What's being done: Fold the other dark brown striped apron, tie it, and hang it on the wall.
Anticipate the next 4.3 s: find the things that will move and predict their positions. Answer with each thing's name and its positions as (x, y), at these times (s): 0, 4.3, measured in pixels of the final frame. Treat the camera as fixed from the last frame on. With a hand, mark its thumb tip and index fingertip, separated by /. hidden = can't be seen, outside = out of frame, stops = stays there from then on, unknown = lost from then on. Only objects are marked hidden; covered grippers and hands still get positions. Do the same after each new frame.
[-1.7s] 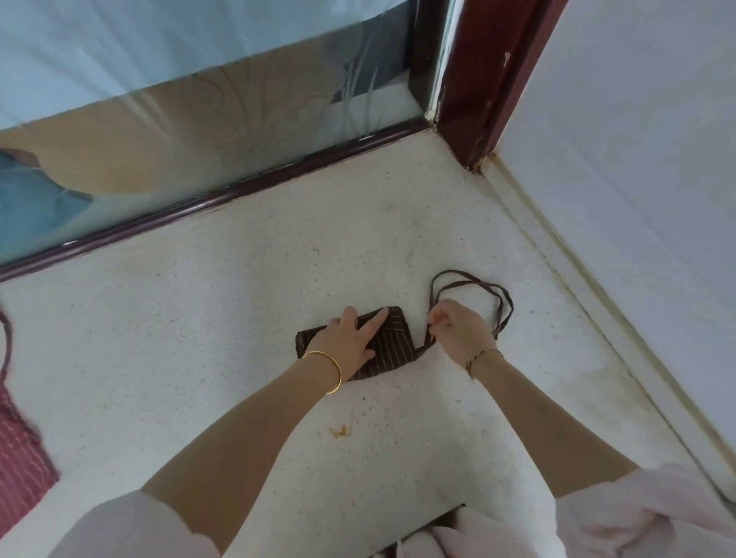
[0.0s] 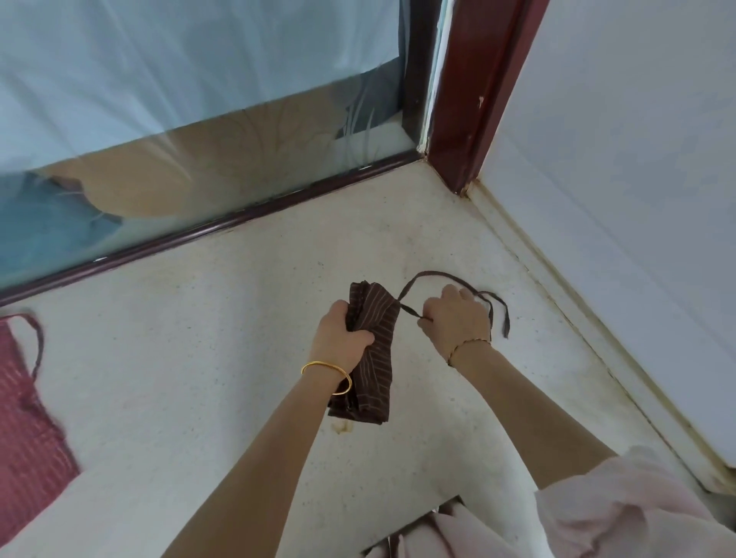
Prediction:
dark brown striped apron: (370, 353) (413, 332)
left hand: (369, 332)/(358, 323) (423, 283)/(410, 317)

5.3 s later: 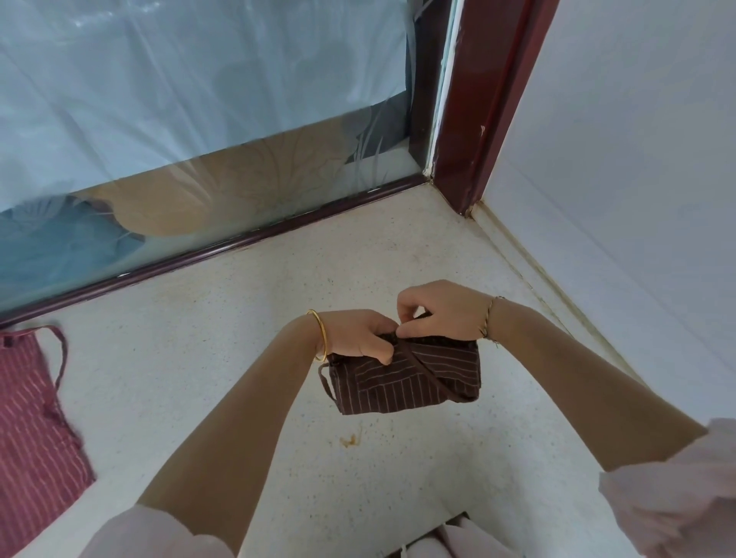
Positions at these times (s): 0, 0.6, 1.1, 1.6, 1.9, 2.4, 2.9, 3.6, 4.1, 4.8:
dark brown striped apron: (405, 374) (410, 371) (417, 358) (400, 363) (392, 379) (387, 390) (405, 406) (404, 396) (404, 409) (398, 415)
left hand: (390, 357)/(398, 359) (382, 321)/(379, 315) (408, 395)/(408, 332) (393, 341)/(396, 355) (392, 361)/(388, 382) (399, 348)/(406, 361) (433, 378)/(426, 386) (413, 361)/(424, 361) (409, 370)/(425, 370) (410, 364)/(414, 362)
right hand: (392, 325)/(403, 323) (390, 326)/(407, 339) (419, 346)/(428, 349) (421, 336)/(423, 358) (374, 395)/(398, 374) (381, 386)/(399, 396) (426, 367)/(427, 376) (429, 375)/(432, 381) (429, 357)/(412, 354) (425, 364)/(412, 364)

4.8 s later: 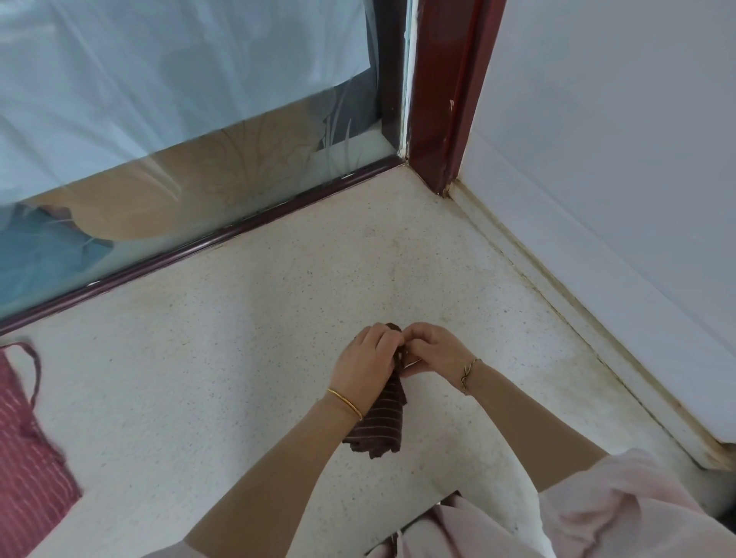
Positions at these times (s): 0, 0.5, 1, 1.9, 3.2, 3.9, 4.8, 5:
dark brown striped apron: (383, 403) (386, 381) (380, 384) (381, 380) (392, 362) (393, 374) (382, 373) (384, 371)
left hand: (391, 351)/(396, 349) (377, 345)/(368, 358) (395, 344)/(399, 340) (389, 333)/(387, 343) (381, 333)/(386, 332) (387, 342)/(386, 344) (367, 344)/(366, 342) (382, 355)/(369, 333)
right hand: (407, 350)/(394, 350) (415, 344)/(419, 355) (406, 335)/(411, 350) (398, 347)/(398, 347) (402, 335)/(393, 337) (403, 342)/(396, 345) (411, 352)/(413, 344) (412, 345)/(410, 339)

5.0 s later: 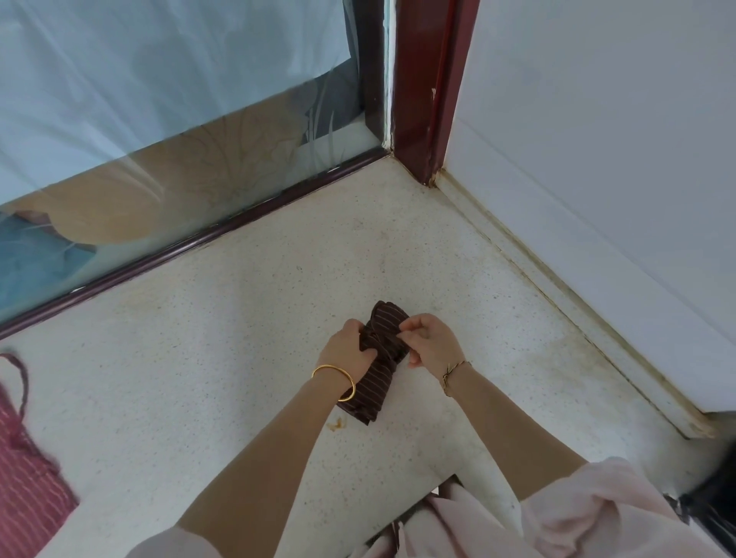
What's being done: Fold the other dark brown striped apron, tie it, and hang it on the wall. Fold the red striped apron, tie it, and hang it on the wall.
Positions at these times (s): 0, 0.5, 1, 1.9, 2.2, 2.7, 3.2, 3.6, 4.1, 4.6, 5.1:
dark brown striped apron: (378, 362) (417, 316) outside hidden hidden hidden hidden hidden hidden hidden hidden
left hand: (376, 346)/(362, 325) (409, 300)/(421, 293) outside unknown
right hand: (404, 335)/(402, 329) (480, 309)/(465, 265) unknown

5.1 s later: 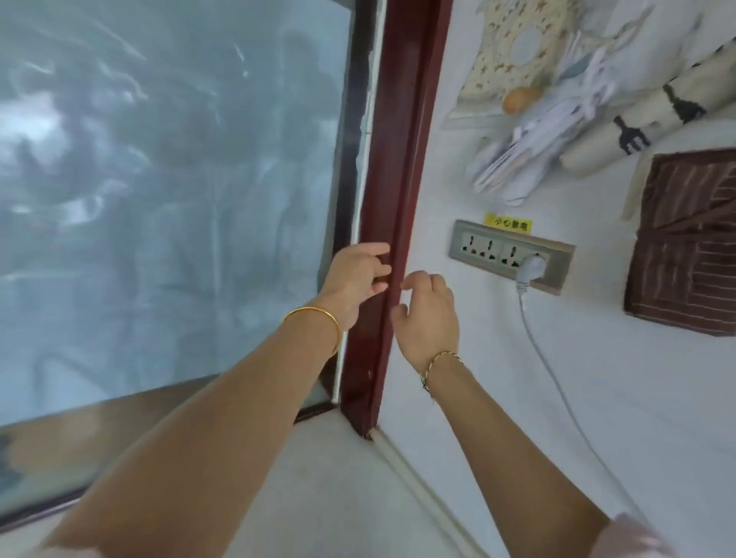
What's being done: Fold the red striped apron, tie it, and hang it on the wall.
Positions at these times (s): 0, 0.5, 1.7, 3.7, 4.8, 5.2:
left hand: (377, 268)/(389, 247) outside outside unknown
right hand: (407, 305)/(404, 283) outside outside outside outside outside

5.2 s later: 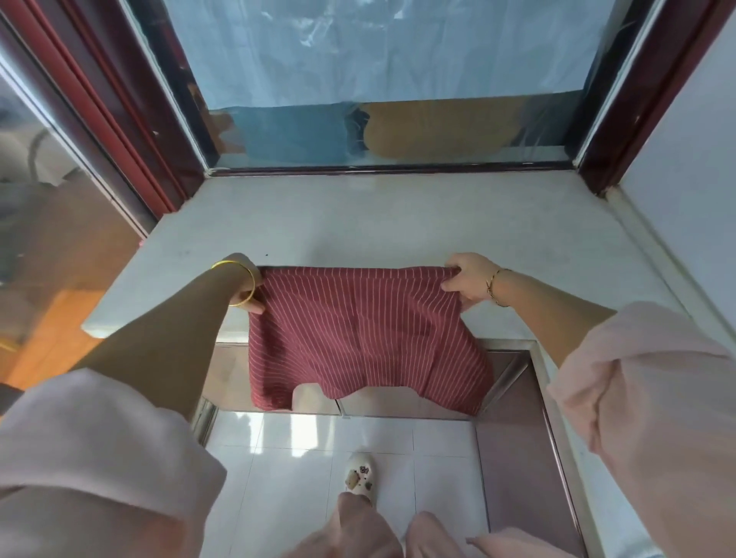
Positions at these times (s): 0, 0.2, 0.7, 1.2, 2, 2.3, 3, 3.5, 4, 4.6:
red striped apron: (362, 331) (346, 295) (428, 200) (444, 247) (446, 264) (440, 260) (438, 256) (439, 262) (439, 262) (424, 260)
right hand: (443, 287)/(437, 278) (407, 250)/(401, 233) (530, 198)/(532, 179) (555, 230)/(588, 201) (460, 238)/(463, 226) (462, 248)/(461, 234) (476, 217)/(472, 208) (503, 242)/(495, 231) (475, 272)/(467, 270) (490, 307)/(463, 294)

